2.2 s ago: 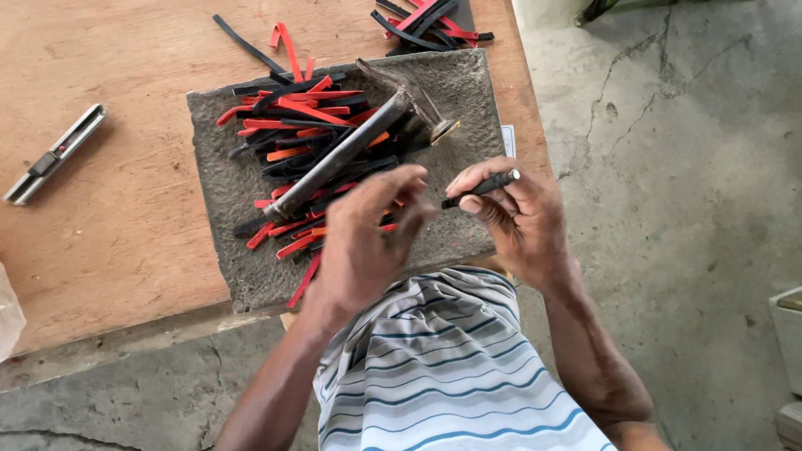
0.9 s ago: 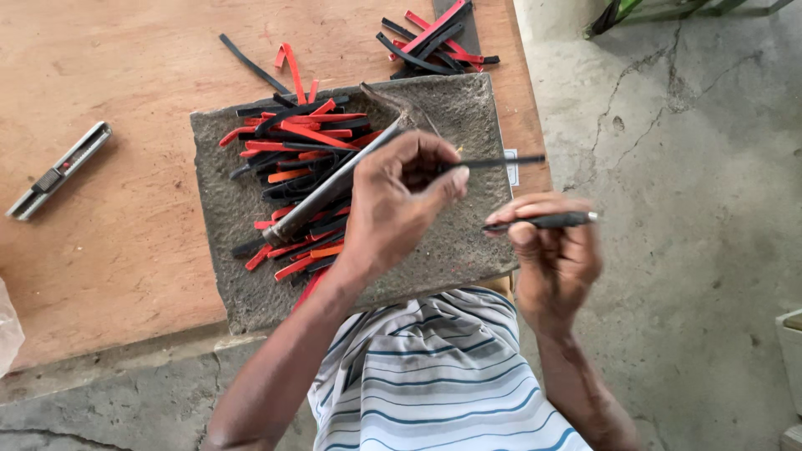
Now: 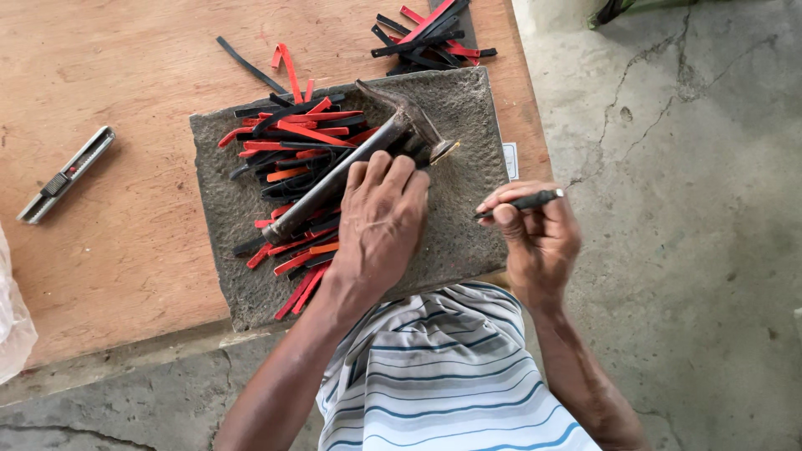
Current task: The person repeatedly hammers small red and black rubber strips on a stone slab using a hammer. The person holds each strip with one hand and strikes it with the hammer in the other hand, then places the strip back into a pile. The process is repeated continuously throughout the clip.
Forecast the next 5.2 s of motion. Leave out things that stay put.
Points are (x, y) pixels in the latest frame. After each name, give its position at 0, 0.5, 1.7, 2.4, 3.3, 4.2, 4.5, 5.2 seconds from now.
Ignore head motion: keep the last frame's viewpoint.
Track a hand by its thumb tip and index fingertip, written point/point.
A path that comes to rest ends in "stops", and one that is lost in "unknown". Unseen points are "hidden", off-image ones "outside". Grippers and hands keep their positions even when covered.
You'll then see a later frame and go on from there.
black hole punch tool: (520, 204) (596, 181) (485, 213) (483, 200) (479, 194) (479, 195) (470, 202) (468, 207)
black rubber strip: hidden (459, 208) (460, 219) (449, 199) (443, 195) (442, 200) (447, 199) (479, 202)
left hand: (417, 196)/(420, 194) (445, 218)/(439, 209) (442, 229)/(442, 212) (432, 220)/(440, 199) (422, 232)/(427, 194) (427, 228)/(429, 189) (419, 231)/(426, 179) (357, 183)/(339, 147)
right hand: (503, 208)/(509, 199) (573, 182)/(580, 182) (468, 219)/(475, 207) (464, 207)/(473, 194) (462, 200)/(471, 187) (457, 203)/(468, 190) (454, 210)/(462, 195) (446, 210)/(455, 201)

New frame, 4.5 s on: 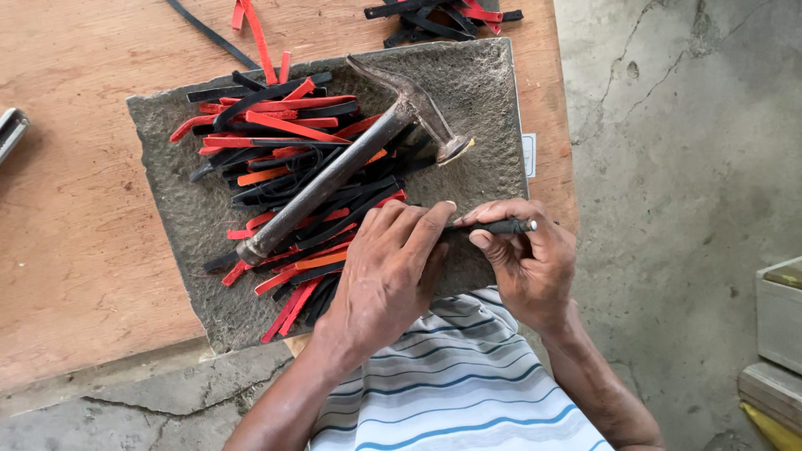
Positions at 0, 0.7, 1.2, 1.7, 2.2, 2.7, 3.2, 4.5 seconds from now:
metal hammer: (343, 167) (354, 163) (351, 147) (355, 169) (368, 209) (370, 215) (373, 234) (332, 153)
black hole punch tool: (496, 227) (494, 234) (476, 227) (479, 230) (479, 227) (478, 228) (474, 229) (465, 208)
black rubber strip: (474, 231) (514, 241) stops
left hand: (434, 254)/(447, 201) (365, 205)/(345, 165) (359, 167)/(339, 157) (366, 205)/(343, 168) (373, 252)/(394, 181) (355, 254)/(404, 186) (344, 267)/(427, 220) (331, 209)/(366, 144)
right hand: (477, 236)/(487, 217) (467, 235)/(479, 226) (459, 233)/(465, 222) (460, 236)/(460, 227) (459, 233)/(461, 222) (456, 236)/(457, 215) (457, 233)/(458, 217) (459, 225)/(458, 220)

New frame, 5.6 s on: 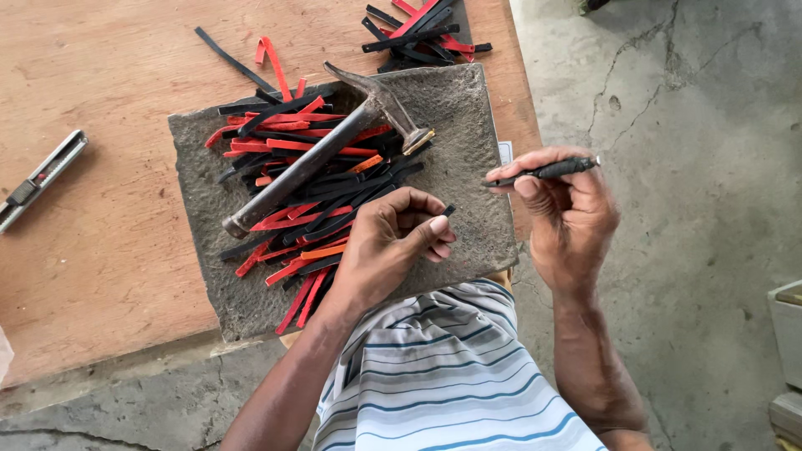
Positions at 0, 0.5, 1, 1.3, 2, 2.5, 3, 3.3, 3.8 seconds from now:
metal hammer: (325, 150) (325, 150) (325, 150) (325, 150) (325, 150) (331, 145) (360, 128) (424, 187) (385, 120)
black hole punch tool: (544, 172) (507, 194) (511, 196) (508, 198) (512, 195) (504, 207) (491, 203) (489, 198) (487, 191)
black rubber strip: (441, 214) (439, 213) (453, 215) (455, 215) (456, 216) (436, 233) stops
left hand: (441, 218)/(445, 213) (442, 223)/(439, 203) (442, 223)/(454, 174) (444, 225)/(456, 175) (436, 228)/(455, 178) (338, 168)/(307, 141) (351, 147)/(345, 113) (414, 191)/(447, 131) (376, 168)/(394, 106)
right hand: (518, 181)/(521, 168) (485, 199)/(490, 191) (491, 198)/(496, 189) (490, 202)/(496, 193) (491, 199)/(497, 190) (478, 210)/(484, 200) (472, 207)/(474, 197) stops

